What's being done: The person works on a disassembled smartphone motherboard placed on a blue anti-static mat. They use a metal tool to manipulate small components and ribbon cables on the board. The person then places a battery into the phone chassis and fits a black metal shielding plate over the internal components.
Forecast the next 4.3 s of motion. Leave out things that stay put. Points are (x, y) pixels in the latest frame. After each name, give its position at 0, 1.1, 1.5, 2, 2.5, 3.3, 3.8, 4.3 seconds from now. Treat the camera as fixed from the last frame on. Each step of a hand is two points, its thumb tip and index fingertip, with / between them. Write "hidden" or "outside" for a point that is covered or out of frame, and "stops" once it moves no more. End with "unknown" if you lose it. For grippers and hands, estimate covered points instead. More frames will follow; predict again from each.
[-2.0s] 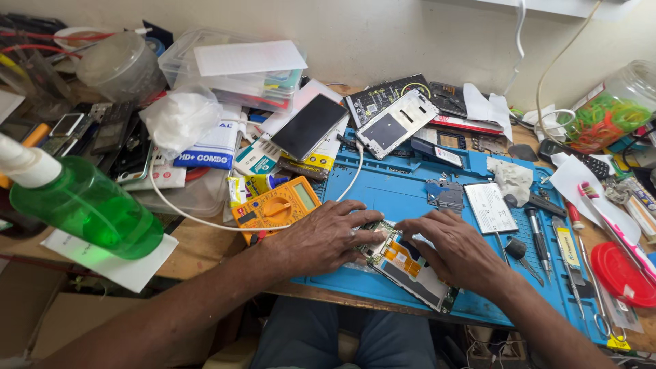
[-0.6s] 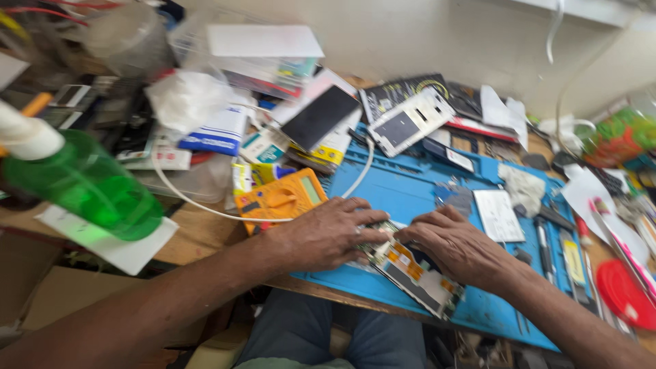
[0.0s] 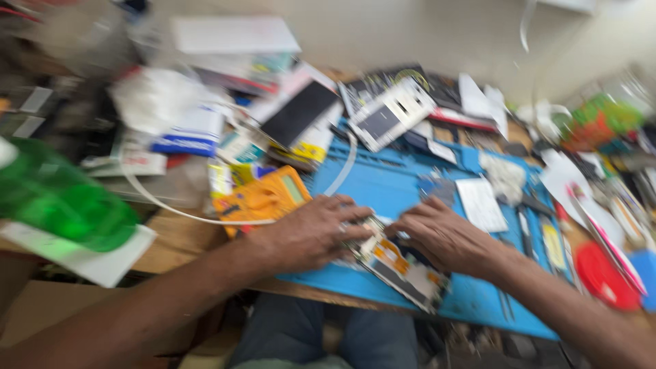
opened smartphone chassis with motherboard: (402, 269) (407, 251) (407, 249) (401, 249) stops
thin metal blade tool: hidden hidden (568, 265) (412, 255) (390, 248) (389, 247) (390, 244) (392, 241)
left hand: (348, 261)/(374, 234) (372, 281)/(372, 242) (377, 285)/(373, 242) stops
right hand: (407, 245)/(387, 231) (538, 278)/(525, 257) (551, 281)/(543, 259) (422, 271)/(417, 252) (399, 269)/(394, 248) (392, 258)/(396, 244) (389, 250)/(394, 242) (389, 245)/(397, 241)

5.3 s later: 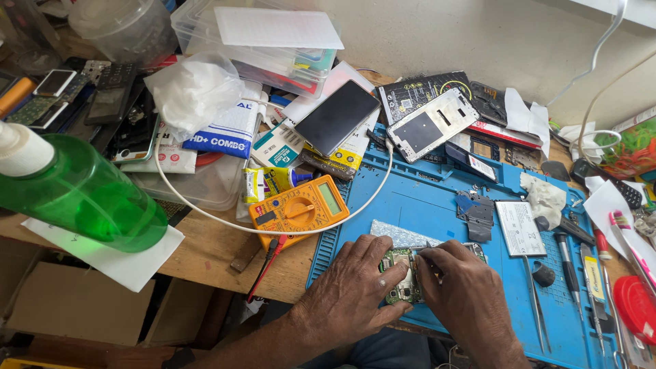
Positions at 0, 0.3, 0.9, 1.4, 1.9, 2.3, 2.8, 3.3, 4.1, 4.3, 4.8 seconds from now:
opened smartphone chassis with motherboard: (430, 273) (429, 272) (434, 274) (436, 272) (432, 279) (426, 276) (426, 276) (426, 277) (433, 279) (431, 277) (454, 283)
thin metal blade tool: (422, 257) (421, 258) (483, 261) (655, 280) hidden hidden hidden hidden hidden hidden hidden
blue adhesive backing film strip: hidden hidden hidden hidden hidden hidden hidden hidden (446, 278) (496, 286) (579, 329)
left hand: (405, 313)/(400, 266) (405, 312)/(400, 266) (405, 313)/(401, 268) (403, 308)/(398, 264) (394, 307)/(400, 263) (395, 304)/(402, 262) (397, 304)/(401, 261) (396, 304)/(402, 262) (394, 302)/(402, 261) (391, 301)/(400, 258) (410, 303)/(421, 262)
right hand: (416, 264)/(421, 255) (417, 262)/(428, 259) (486, 257)/(496, 254) (627, 298)/(636, 291) (467, 305)/(457, 289) (430, 282)/(423, 271) (425, 280)/(417, 269) (434, 287)/(417, 275) (462, 289)/(443, 278) (522, 290)/(518, 278) (556, 328)/(548, 297)

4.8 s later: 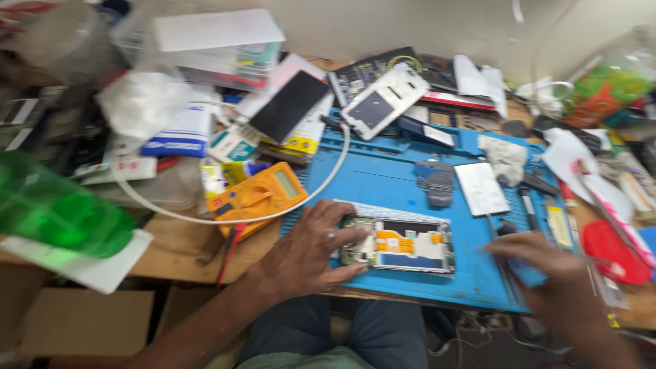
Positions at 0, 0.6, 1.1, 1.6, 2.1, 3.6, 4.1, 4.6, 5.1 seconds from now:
opened smartphone chassis with motherboard: (397, 246) (381, 250) (375, 247) (380, 246) (372, 244) (370, 244) (373, 245) (376, 243) (379, 250)
thin metal blade tool: hidden (562, 249) (484, 247) (409, 246) (374, 243) (367, 245) hidden hidden hidden
blue adhesive backing film strip: (526, 272) (500, 256) stops
blue adhesive backing film strip: (410, 261) (410, 261) (410, 261) (410, 261) (410, 261) (386, 260) (390, 262) (441, 253) (538, 252)
left hand: (360, 272)/(365, 232) (344, 277)/(351, 238) (334, 276)/(341, 236) (344, 275)/(348, 233) (343, 272)/(346, 233) (342, 273)/(344, 233) (344, 274)/(347, 234) (341, 271)/(345, 230) (342, 276)/(346, 235)
right hand: (501, 273)/(489, 246) (578, 251)/(568, 233) (558, 260)/(551, 244) (435, 255)/(420, 241) (379, 238)/(370, 234) (373, 253)/(358, 249) (380, 259)/(364, 250) (468, 246)/(466, 238) (559, 224)/(557, 199)

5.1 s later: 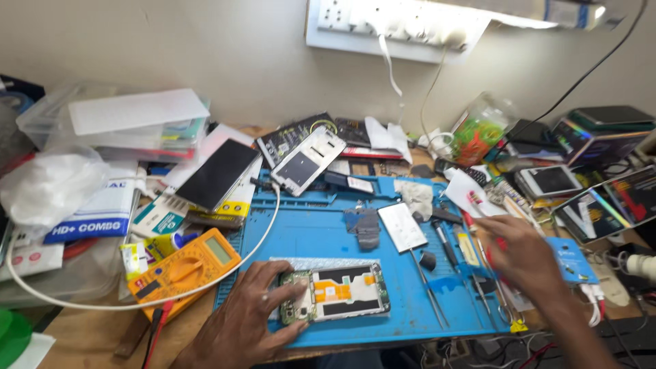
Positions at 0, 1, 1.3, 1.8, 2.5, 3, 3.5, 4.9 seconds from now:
white phone battery: (402, 227) (381, 263) (366, 277) (351, 285) (347, 287) (345, 286) (341, 283) (341, 289)
left hand: (301, 327)/(300, 284) (299, 322)/(297, 281) (298, 323)/(295, 283) (291, 328)/(297, 288) (288, 333)/(299, 290) (287, 332)/(293, 293) (283, 329)/(294, 291) (289, 329)/(303, 288)
right hand: (483, 243)/(477, 222) (391, 243)/(377, 237) (373, 311)/(358, 253) (356, 315)/(339, 259) (355, 318)/(335, 262) (351, 320)/(332, 263) (347, 317)/(332, 263) (346, 351)/(358, 286)

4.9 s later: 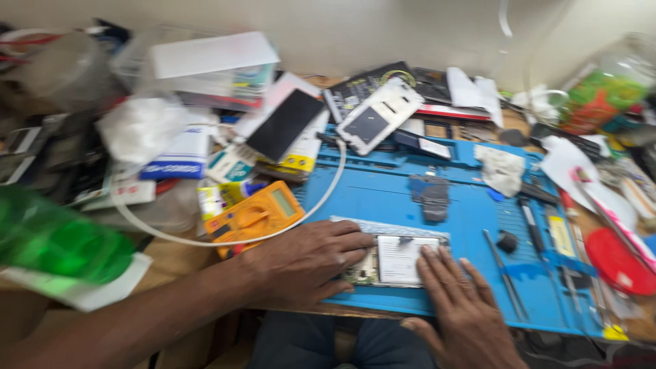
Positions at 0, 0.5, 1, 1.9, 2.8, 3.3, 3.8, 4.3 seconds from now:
left hand: (347, 291)/(366, 253) (363, 309)/(388, 260) (370, 313)/(386, 260) (373, 306)/(391, 259) (381, 323)/(375, 280) (352, 287)/(366, 248) (349, 279)/(374, 244) (346, 274)/(370, 243)
right hand: (404, 322)/(426, 260) (388, 335)/(413, 265) (388, 324)/(417, 256) (433, 290)/(428, 240) (431, 306)/(440, 245) (430, 296)/(430, 250) (405, 295)/(410, 245) (401, 291)/(407, 246)

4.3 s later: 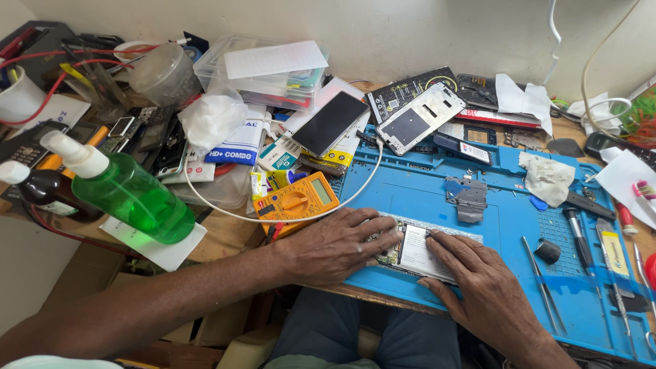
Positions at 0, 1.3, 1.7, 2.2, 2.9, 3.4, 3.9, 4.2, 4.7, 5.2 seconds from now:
opened smartphone chassis with motherboard: (420, 252) (410, 251) (407, 250) (418, 254) (408, 244) (407, 247) (414, 250) (416, 245) (413, 241) hidden
left hand: (372, 262)/(397, 236) (364, 263)/(386, 237) (363, 261)/(385, 235) (364, 265)/(387, 239) (359, 269)/(381, 244) (354, 270)/(380, 244) (362, 280)/(378, 239) (345, 239)/(363, 205) (319, 106)/(320, 75) unknown
right hand: (425, 287)/(435, 245) (403, 285)/(399, 237) (402, 290)/(396, 242) (439, 271)/(440, 229) (432, 286)/(427, 246) (393, 291)/(390, 247) (408, 283)/(399, 253) (403, 268)/(397, 247) (399, 258)/(395, 244) (576, 266)/(568, 237)

